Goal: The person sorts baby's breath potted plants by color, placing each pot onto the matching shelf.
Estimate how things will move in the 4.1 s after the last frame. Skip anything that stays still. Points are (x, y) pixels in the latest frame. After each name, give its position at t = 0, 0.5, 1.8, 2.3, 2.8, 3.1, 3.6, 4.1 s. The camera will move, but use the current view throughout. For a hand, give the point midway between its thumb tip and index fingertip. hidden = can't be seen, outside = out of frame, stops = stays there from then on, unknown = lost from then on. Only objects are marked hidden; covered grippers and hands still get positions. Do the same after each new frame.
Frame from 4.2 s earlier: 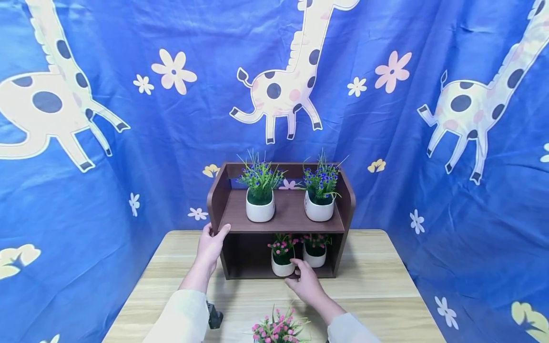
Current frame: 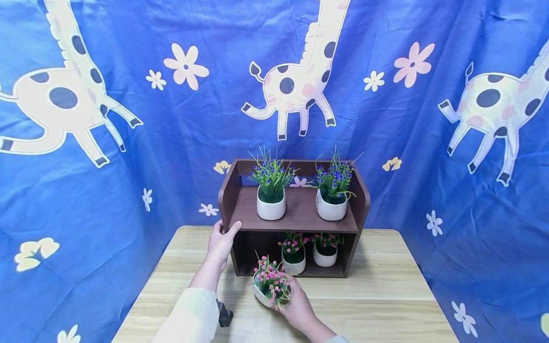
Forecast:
pink baby's breath plant in white pot: (271, 284) (270, 276) (265, 266) (264, 261) (263, 257) (262, 255) (263, 255) hidden
right hand: (266, 292) (263, 285) (258, 274) (258, 268) (257, 265) stops

